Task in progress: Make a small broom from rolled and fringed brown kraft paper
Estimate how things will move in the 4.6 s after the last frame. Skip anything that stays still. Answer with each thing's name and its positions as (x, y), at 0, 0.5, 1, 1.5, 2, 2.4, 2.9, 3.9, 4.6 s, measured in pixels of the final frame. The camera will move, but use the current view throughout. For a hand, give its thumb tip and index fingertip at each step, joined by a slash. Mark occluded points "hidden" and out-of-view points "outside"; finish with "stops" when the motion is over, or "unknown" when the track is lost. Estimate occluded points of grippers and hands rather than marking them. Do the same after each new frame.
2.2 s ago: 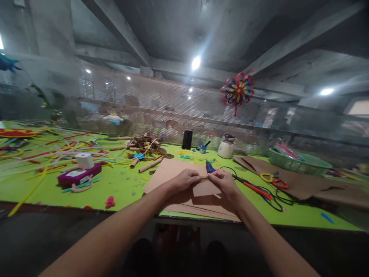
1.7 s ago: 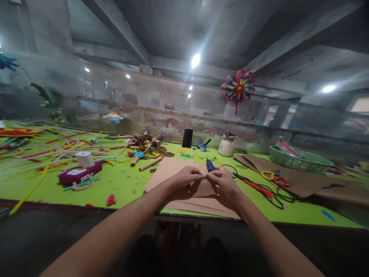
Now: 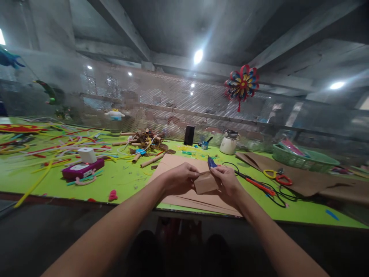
small piece of brown kraft paper: (206, 183) (205, 184) (203, 187) (203, 172) (204, 188) stops
left hand: (202, 179)/(199, 181) (204, 177)/(200, 179) (204, 178)/(197, 180) (199, 167)/(200, 170) (197, 192)/(194, 195) (195, 193)/(195, 195) (196, 192)/(196, 192) (193, 193)/(194, 194) (200, 198)/(202, 200)

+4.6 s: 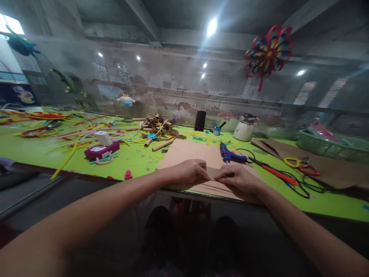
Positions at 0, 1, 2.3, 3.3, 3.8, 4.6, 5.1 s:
small piece of brown kraft paper: (213, 173) (213, 175) (212, 175) (206, 179) stops
left hand: (209, 182)/(211, 183) (209, 184)/(213, 184) (205, 171)/(204, 174) (204, 172)/(204, 173) (195, 173)/(198, 175) (202, 172)/(199, 175) (207, 171)/(202, 175)
right hand: (219, 182)/(216, 182) (219, 181)/(220, 184) (220, 173)/(220, 178) (212, 175)/(208, 179) (216, 178)/(215, 179) (217, 180)/(218, 181) (219, 178)/(219, 181)

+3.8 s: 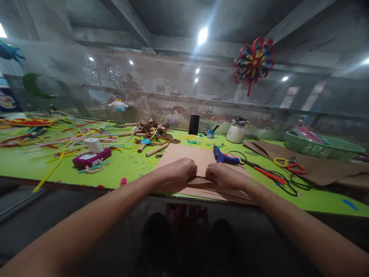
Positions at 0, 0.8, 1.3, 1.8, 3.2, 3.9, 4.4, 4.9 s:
left hand: (190, 178)/(192, 180) (197, 177)/(194, 180) (201, 176)/(197, 179) (201, 176)/(201, 178) (195, 182)/(195, 182) (192, 179)/(193, 180) (193, 180)/(198, 181) (196, 182)/(197, 184)
right hand: (210, 182)/(209, 182) (211, 184)/(212, 185) (213, 181)/(213, 185) (208, 177)/(207, 180) (208, 184)/(207, 189) (210, 185)/(210, 187) (207, 184)/(203, 183) (206, 184)/(202, 185)

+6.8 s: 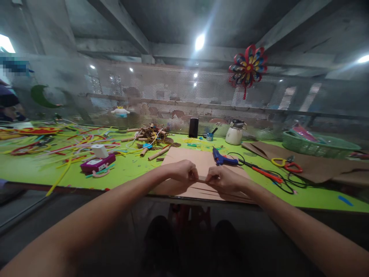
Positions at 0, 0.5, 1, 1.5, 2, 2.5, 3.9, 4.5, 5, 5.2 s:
left hand: (191, 181)/(196, 182) (198, 171)/(196, 172) (195, 175)/(197, 177) (194, 176)/(197, 178) (192, 176)/(196, 179) (193, 177)/(194, 180) (196, 178)/(198, 179) (191, 168)/(195, 171) (195, 181)/(194, 185) (194, 179)/(195, 181)
right hand: (210, 182)/(207, 185) (209, 170)/(211, 172) (206, 177)/(205, 178) (207, 177)/(203, 179) (210, 177)/(208, 181) (210, 179)/(212, 182) (208, 177)/(207, 179) (207, 170)/(205, 172) (207, 182)/(208, 189) (207, 180)/(206, 186)

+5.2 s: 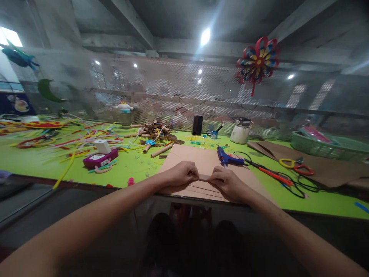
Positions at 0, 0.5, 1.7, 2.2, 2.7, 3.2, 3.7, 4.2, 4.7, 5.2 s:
left hand: (198, 178)/(198, 180) (196, 177)/(198, 179) (198, 178)/(198, 181) (193, 182)/(190, 186) (198, 178)/(196, 179) (197, 175)/(198, 176) (198, 177)/(200, 178) (188, 177)/(195, 179) (188, 176)/(193, 179) (194, 176)/(195, 178)
right hand: (211, 180)/(210, 186) (217, 182)/(215, 184) (209, 183)/(207, 187) (216, 185)/(215, 190) (210, 179)/(211, 183) (208, 178)/(210, 181) (207, 179)/(205, 182) (214, 179)/(210, 183) (210, 182)/(212, 185) (208, 187)/(211, 188)

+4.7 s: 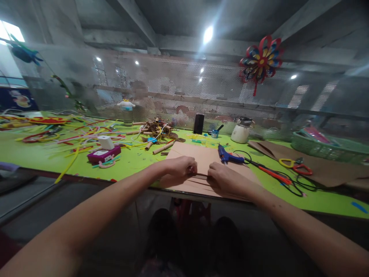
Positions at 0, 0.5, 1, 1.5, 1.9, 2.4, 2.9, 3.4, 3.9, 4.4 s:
left hand: (189, 173)/(194, 175) (195, 173)/(196, 175) (199, 176)/(198, 175) (202, 173)/(202, 172) (199, 173)/(200, 175) (201, 175)/(202, 175) (198, 174)/(199, 176) (198, 170)/(200, 170) (199, 176)/(198, 179) (200, 176)/(201, 177)
right hand: (210, 179)/(212, 181) (208, 184)/(211, 184) (211, 177)/(212, 182) (211, 176)/(212, 178) (210, 175)/(207, 178) (207, 175)/(208, 177) (209, 175)/(213, 179) (214, 170)/(210, 173) (211, 179)/(212, 186) (210, 177)/(213, 180)

